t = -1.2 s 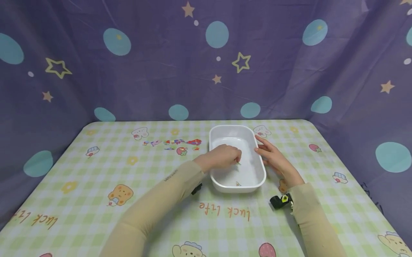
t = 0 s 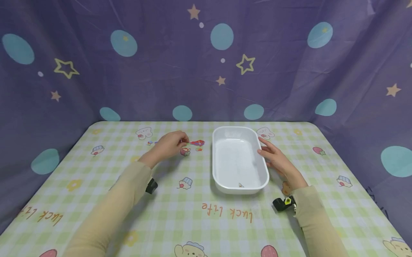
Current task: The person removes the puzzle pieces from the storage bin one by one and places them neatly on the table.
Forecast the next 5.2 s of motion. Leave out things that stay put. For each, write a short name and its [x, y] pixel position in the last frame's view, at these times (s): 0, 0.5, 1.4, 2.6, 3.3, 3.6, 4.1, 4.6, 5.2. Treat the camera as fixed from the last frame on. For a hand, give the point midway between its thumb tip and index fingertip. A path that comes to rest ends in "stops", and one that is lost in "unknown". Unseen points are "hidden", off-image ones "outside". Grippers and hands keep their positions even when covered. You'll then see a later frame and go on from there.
small green and pink puzzle piece: [187, 146] [172, 147] [163, 149] hidden [163, 148] stops
left hand: [183, 144] [167, 145] [158, 149] [187, 141] [222, 158] [232, 172] [237, 186] [238, 186] [236, 179]

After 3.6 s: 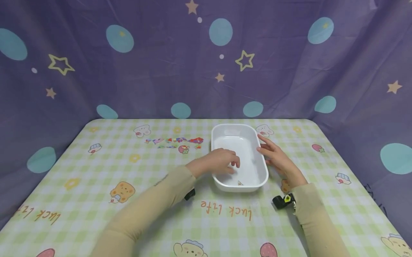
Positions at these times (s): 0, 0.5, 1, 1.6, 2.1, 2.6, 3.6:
small pink and purple puzzle piece: [240, 183] [240, 183] [240, 181] [241, 178] [225, 159] [202, 148] [152, 148]
left hand: [231, 170] [236, 184] [236, 184] [235, 178] [219, 160] [197, 149] [148, 148]

